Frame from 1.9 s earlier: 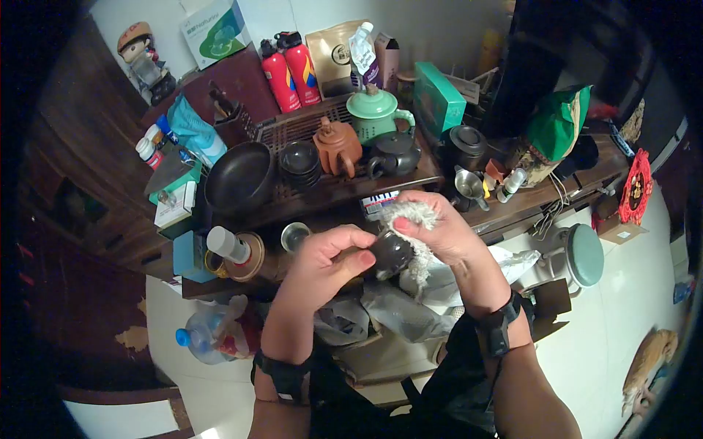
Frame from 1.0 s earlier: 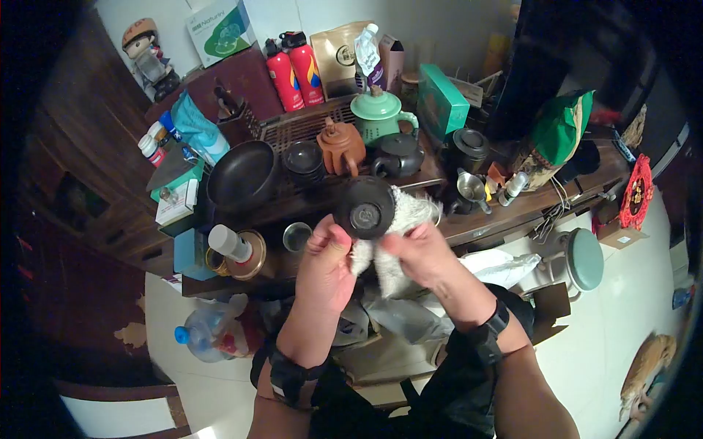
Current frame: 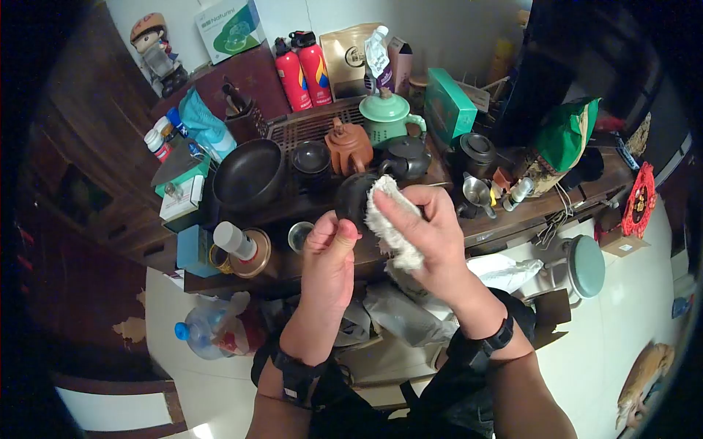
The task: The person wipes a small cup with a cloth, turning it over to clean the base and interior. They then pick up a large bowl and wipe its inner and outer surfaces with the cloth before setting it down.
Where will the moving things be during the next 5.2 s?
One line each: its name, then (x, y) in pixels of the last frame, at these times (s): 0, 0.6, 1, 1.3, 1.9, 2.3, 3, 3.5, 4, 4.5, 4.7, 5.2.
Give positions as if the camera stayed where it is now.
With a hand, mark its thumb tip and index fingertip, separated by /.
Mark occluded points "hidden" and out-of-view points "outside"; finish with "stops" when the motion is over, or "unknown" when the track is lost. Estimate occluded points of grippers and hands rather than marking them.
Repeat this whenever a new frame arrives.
small dark teacup: (358, 200) (358, 214) (375, 230) (369, 231) (368, 230) (366, 230) (353, 214) (367, 209) (360, 215) (356, 219) (351, 227) (350, 245)
white and green cloth: (392, 227) (392, 236) (430, 215) (425, 217) (379, 265) (378, 268) (375, 236) (376, 245) (372, 247) (372, 250) (368, 249) (372, 256)
left hand: (347, 222)/(354, 215) (338, 221)/(350, 212) (341, 227)/(356, 223) (335, 225)/(348, 220) (342, 229)/(353, 220) (344, 229)/(354, 225) (355, 221)/(353, 187) (357, 220)/(359, 191) (348, 215)/(359, 188) (340, 214)/(355, 192) (320, 205)/(353, 200) (331, 213)/(356, 225)
right hand: (389, 232)/(380, 206) (400, 241)/(383, 221) (445, 187)/(443, 173) (435, 189)/(431, 173) (399, 211)/(382, 214) (397, 214)/(381, 213) (378, 246)/(362, 232) (383, 246)/(372, 235) (380, 249)/(367, 235) (379, 255)/(367, 241) (379, 255)/(366, 240) (387, 257)/(368, 245)

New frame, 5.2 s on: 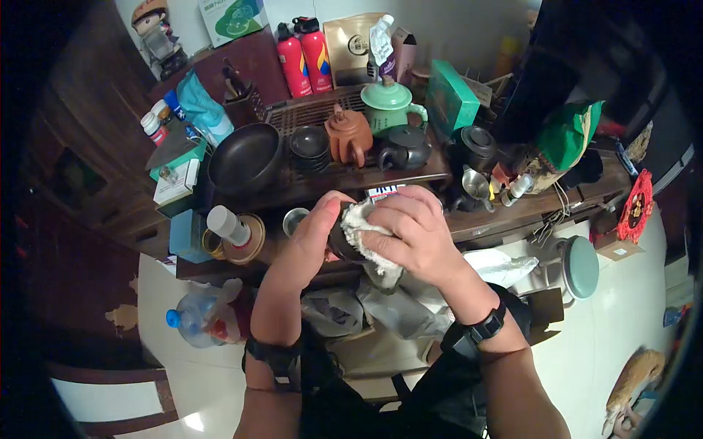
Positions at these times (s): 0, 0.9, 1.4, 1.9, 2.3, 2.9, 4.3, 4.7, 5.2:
small dark teacup: (347, 232) (340, 222) (375, 218) (366, 215) (276, 178) (309, 135) stops
white and green cloth: (370, 244) (369, 252) (382, 256) (390, 260) (427, 248) (446, 236) (450, 226) (463, 229) (500, 307)
large dark bowl: (245, 158) (245, 158) (245, 158) (245, 158) (245, 158) (245, 158) (246, 161) (215, 142) (241, 225)
left hand: (329, 198)/(354, 212) (317, 193)/(346, 198) (354, 206)/(380, 204) (357, 207)/(356, 195) (257, 178)/(263, 164) (296, 119)/(297, 120) (216, 171)/(217, 173) (179, 161)/(183, 159) (206, 302)/(211, 257)
right hand: (385, 245)/(366, 232) (385, 243)/(358, 224) (387, 238)/(371, 227) (391, 253)/(378, 240) (434, 234)/(428, 216) (457, 220)/(453, 202) (469, 213)/(460, 191) (485, 209)/(473, 191) (542, 251)/(528, 227)

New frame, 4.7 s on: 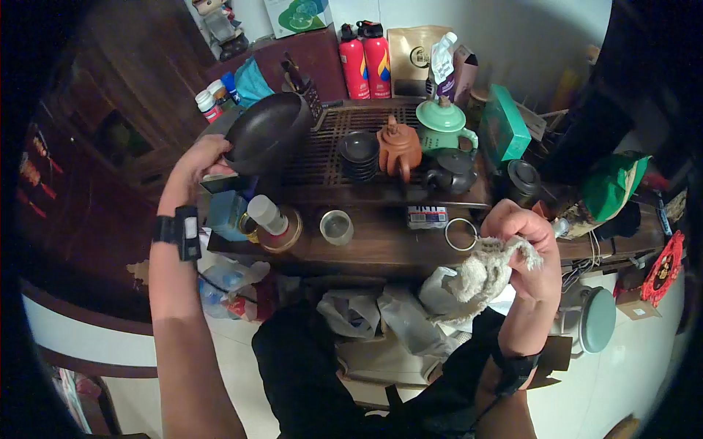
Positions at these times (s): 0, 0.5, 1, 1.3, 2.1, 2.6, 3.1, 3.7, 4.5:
white and green cloth: (483, 274) (496, 356) (463, 428) outside (402, 381) (379, 405) (384, 399) (369, 399) (379, 399)
large dark bowl: (267, 133) (278, 231) (382, 367) (372, 374) (376, 376) (369, 379) (367, 377) (373, 350) (374, 363)
left hand: (229, 145)/(234, 144) (234, 289)/(246, 249) (346, 394)/(327, 346) (351, 398)/(331, 350) (353, 398)/(335, 356) (332, 395)/(322, 350) (330, 391)/(330, 350) (358, 393)/(370, 363) (355, 397)/(361, 359)
right hand: (508, 261)/(503, 239) (547, 317)/(541, 289) (515, 409)/(520, 400) outside (384, 389)/(403, 377) (399, 424)/(389, 417) (405, 420)/(395, 413) (383, 418)/(374, 412) (393, 418)/(384, 416)

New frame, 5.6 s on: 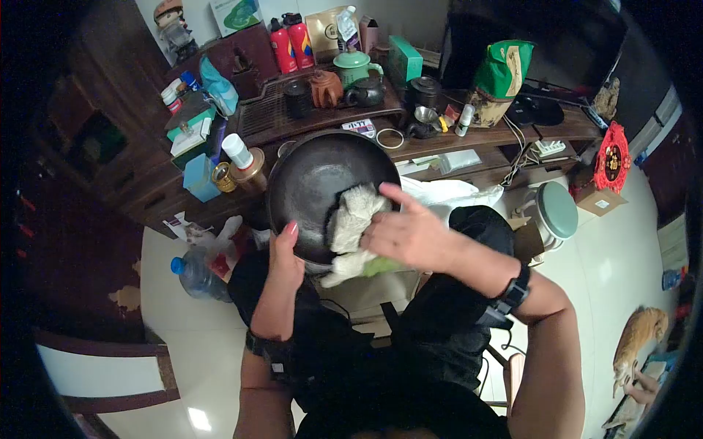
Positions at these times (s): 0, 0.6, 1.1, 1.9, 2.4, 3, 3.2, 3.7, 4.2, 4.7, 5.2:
white and green cloth: (355, 228) (362, 204) (360, 199) (337, 251) (364, 196) (354, 263) (397, 221) (382, 200) (357, 196) (341, 247) (359, 239)
large dark bowl: (334, 198) (348, 206) (338, 204) (347, 202) (344, 214) (345, 203) (337, 204) (337, 206) (353, 211) (372, 224) (357, 213)
left hand: (292, 222)/(304, 203) (318, 228)/(324, 212) (306, 224)/(313, 209) (306, 224)/(316, 214) (321, 235)/(318, 215) (307, 224)/(318, 217) (298, 219)/(308, 212) (299, 217)/(310, 212) (335, 235)/(326, 219) (321, 232)/(340, 225) (325, 232)/(323, 216)
right hand: (384, 247)/(371, 241) (346, 233)/(359, 198) (344, 244)/(354, 203) (341, 293)/(337, 264) (382, 208)/(371, 195) (365, 256)/(344, 228) (401, 201)/(396, 178) (400, 195)/(392, 159) (368, 215)/(370, 198) (352, 248)/(347, 238) (373, 240)/(381, 233)

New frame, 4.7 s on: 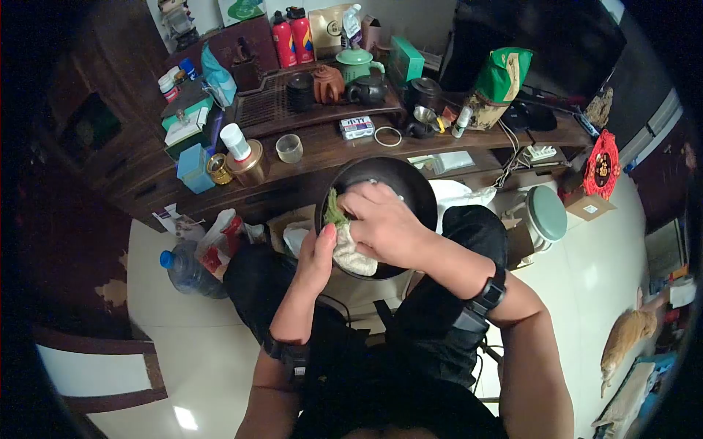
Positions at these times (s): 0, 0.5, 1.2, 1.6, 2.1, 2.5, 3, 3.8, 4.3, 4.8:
white and green cloth: (347, 239) (361, 233) (371, 215) (339, 217) (349, 199) (348, 241) (385, 177) (371, 191) (358, 213) (368, 201)
large dark bowl: (377, 217) (362, 206) (359, 206) (368, 205) (349, 200) (362, 205) (352, 207) (372, 218) (350, 211) (359, 203)
left hand: (326, 224)/(343, 218) (330, 225)/(327, 209) (329, 222)/(327, 210) (322, 224)/(331, 210) (305, 223)/(317, 205) (305, 224)/(326, 206) (306, 216)/(322, 210) (323, 222)/(336, 216) (312, 213)/(324, 212) (319, 200)/(331, 205)
right hand: (358, 241)/(354, 230) (376, 234)/(384, 227) (386, 214)/(387, 211) (347, 217)/(347, 206) (364, 214)/(373, 167) (358, 252)/(340, 255) (378, 219)/(375, 212) (364, 220)/(350, 200) (359, 205)/(357, 185) (377, 155)/(393, 142)

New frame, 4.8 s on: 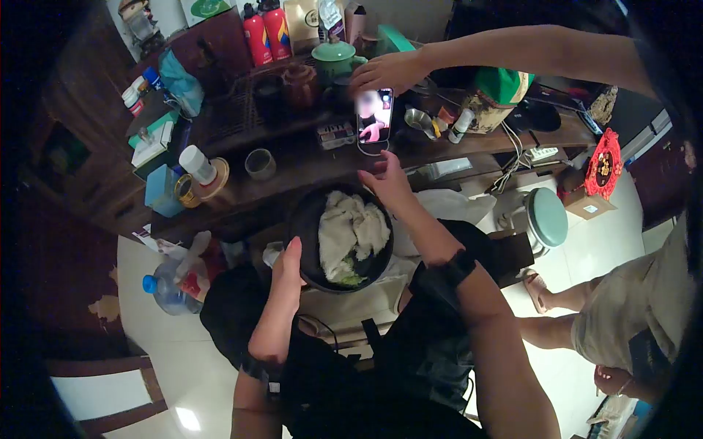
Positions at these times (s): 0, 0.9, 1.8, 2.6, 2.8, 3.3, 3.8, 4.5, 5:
white and green cloth: (349, 234) (348, 203) (336, 217) (331, 248) (327, 230) (327, 245) (330, 251) (312, 257) (363, 254)
large dark bowl: (338, 236) (338, 207) (336, 220) (341, 219) (342, 213) (350, 226) (356, 237) (334, 231) (355, 274)
left hand: (291, 239)/(307, 237) (289, 204)/(309, 199) (302, 216)/(315, 220) (308, 227)/(304, 226) (312, 230)/(310, 220) (306, 244)/(313, 235) (307, 240)/(325, 231) (281, 234)/(314, 228) (291, 247)/(310, 218)
right hand: (361, 172)/(380, 154) (365, 158)/(369, 156) (351, 237)/(333, 213) (326, 230)/(324, 234) (330, 200)/(312, 214) (336, 276)/(350, 268) (350, 283)/(323, 253) (314, 298)/(327, 278) (359, 292)/(350, 272)

